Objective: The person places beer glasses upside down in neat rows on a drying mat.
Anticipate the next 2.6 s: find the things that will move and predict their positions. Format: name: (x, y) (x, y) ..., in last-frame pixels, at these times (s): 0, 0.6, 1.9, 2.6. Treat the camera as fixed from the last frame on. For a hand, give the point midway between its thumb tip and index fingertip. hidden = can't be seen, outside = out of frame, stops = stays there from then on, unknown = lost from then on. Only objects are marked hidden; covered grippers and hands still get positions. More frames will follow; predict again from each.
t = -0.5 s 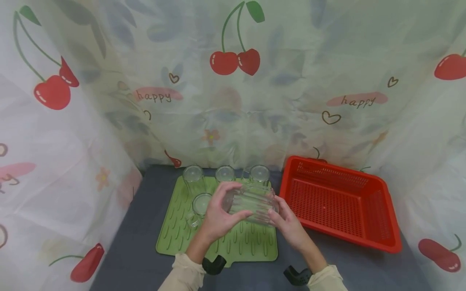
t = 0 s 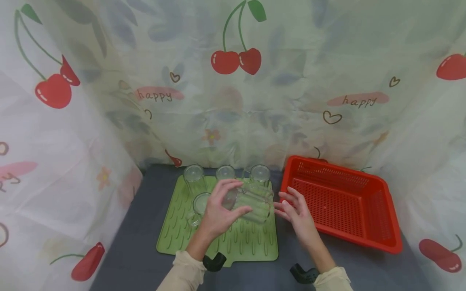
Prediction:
right hand: (283, 192) (292, 191) (292, 193) (290, 196)

